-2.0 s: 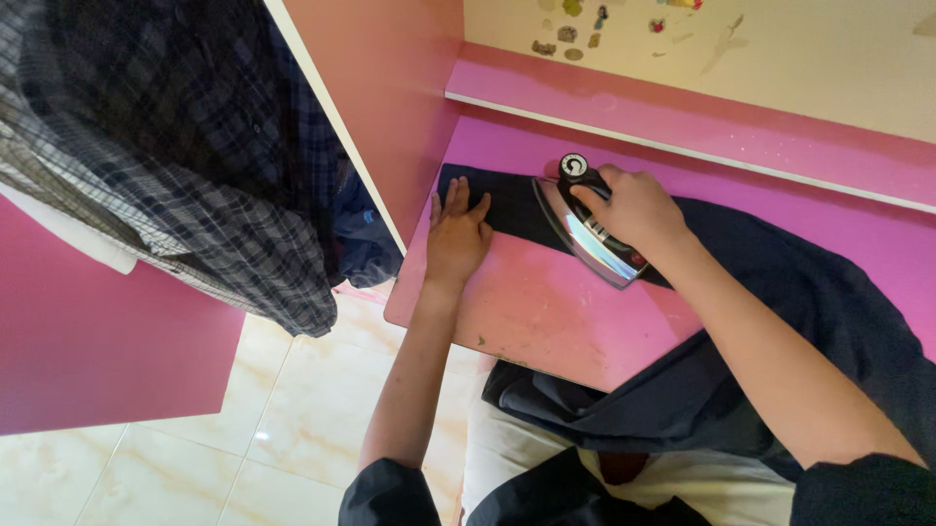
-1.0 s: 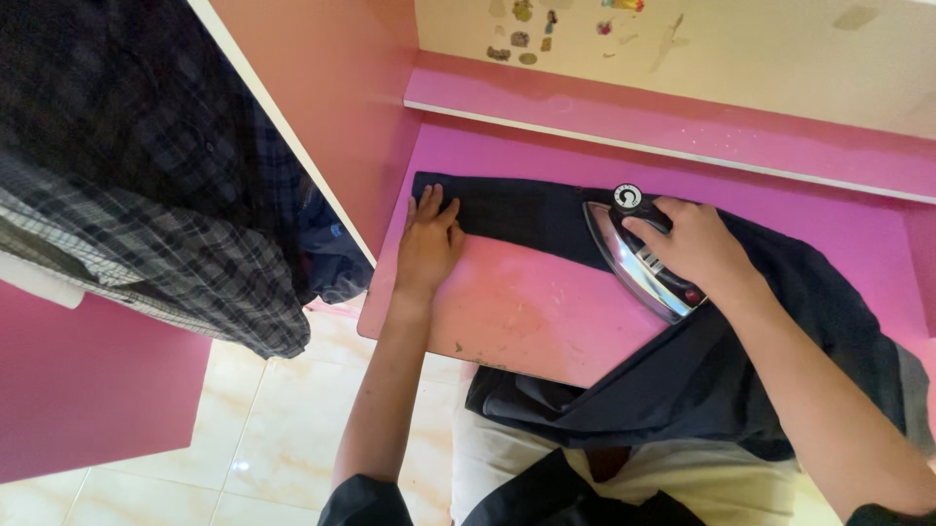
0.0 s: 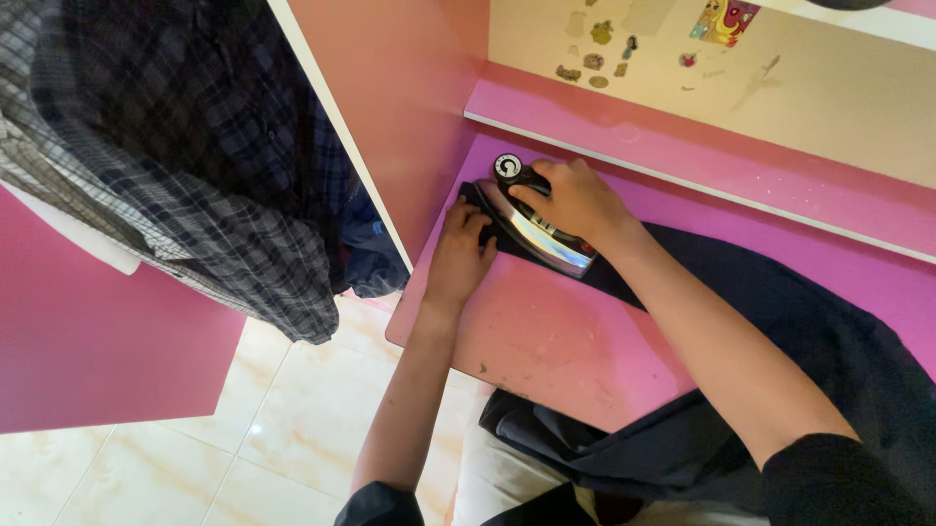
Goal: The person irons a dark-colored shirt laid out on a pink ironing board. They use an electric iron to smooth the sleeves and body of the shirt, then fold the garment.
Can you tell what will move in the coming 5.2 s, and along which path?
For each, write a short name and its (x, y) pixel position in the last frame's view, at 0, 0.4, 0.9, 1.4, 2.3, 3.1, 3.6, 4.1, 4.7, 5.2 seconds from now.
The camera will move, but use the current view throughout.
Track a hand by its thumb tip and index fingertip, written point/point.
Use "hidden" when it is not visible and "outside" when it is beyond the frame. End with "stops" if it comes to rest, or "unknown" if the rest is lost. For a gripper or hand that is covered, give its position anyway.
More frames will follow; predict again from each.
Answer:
black and chrome electric iron: (535, 222) (530, 222) (518, 218) (555, 240) (553, 268) (549, 272) (573, 283) (639, 321) outside outside
dark long-sleeved shirt with gray collar: (782, 358) (782, 358) (782, 358) (782, 358) (782, 358) (782, 358) (782, 358) (782, 358) (802, 414) (749, 393)
left hand: (492, 241)/(485, 218) (490, 242)/(474, 217) (487, 242)/(472, 216) (498, 259)/(494, 232) (452, 249)/(456, 192) (443, 253)/(436, 195) (447, 259)/(441, 200) (466, 258)/(459, 206) (759, 401)/(749, 331) (711, 378)/(707, 311)
right hand: (513, 192)/(528, 176) (506, 195)/(524, 180) (494, 190)/(512, 170) (529, 207)/(548, 189) (531, 242)/(538, 214) (536, 250)/(539, 220) (560, 252)/(567, 224) (614, 294)/(617, 260) outside outside

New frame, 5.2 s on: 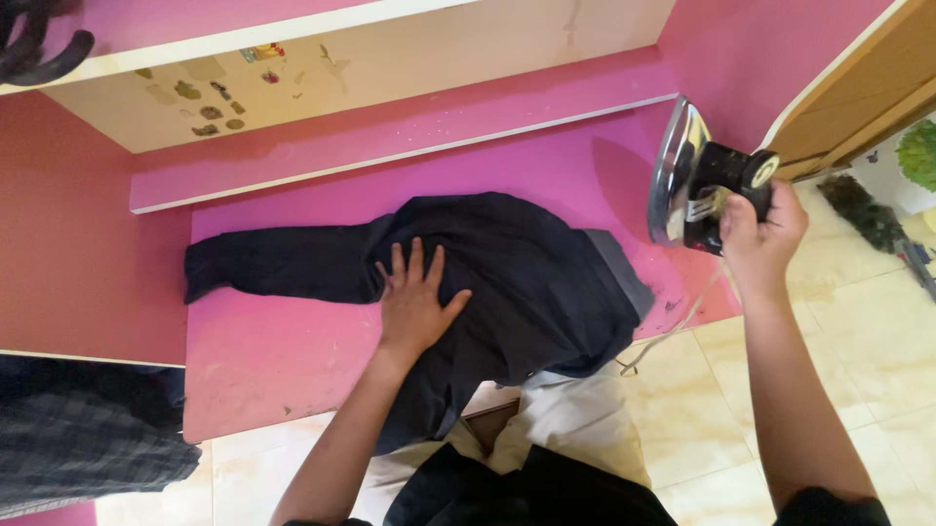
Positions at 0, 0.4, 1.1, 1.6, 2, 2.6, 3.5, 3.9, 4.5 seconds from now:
black and chrome electric iron: (702, 183) (664, 174) (649, 200) (625, 202) stops
dark long-sleeved shirt with gray collar: (483, 292) (428, 305) (422, 314) (402, 313) (350, 372) (279, 437) (404, 379) (443, 314) (428, 329)
left hand: (468, 295)/(438, 246) (389, 302)/(352, 263) (568, 342)/(541, 316) (536, 324)/(531, 295) (411, 366)/(422, 359) (34, 467)/(44, 445) (121, 349)/(88, 334) (283, 240)/(266, 217) (253, 342)/(247, 347)
right hand: (734, 192)/(742, 189) (690, 188)/(695, 182) (671, 225)/(683, 202) (675, 262)/(701, 253) (525, 286)/(487, 227) (506, 298)/(487, 286) (635, 241)/(636, 236) (547, 211)/(555, 196) (583, 245)/(590, 233)

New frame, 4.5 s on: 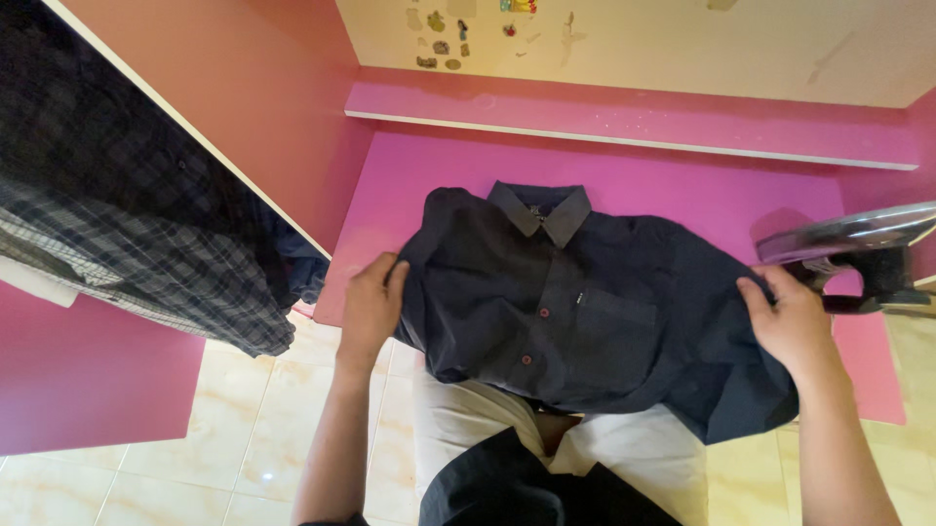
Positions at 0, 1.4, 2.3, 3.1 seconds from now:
dark long-sleeved shirt with gray collar: (570, 307) (541, 302) (494, 304) (474, 278)
left hand: (404, 262)/(396, 264) (560, 223)/(568, 211) (502, 199)/(497, 188) (449, 170)/(431, 160)
right hand: (740, 281)/(750, 272) (719, 273)/(731, 260) (696, 369)/(695, 352) (549, 312)/(575, 287)

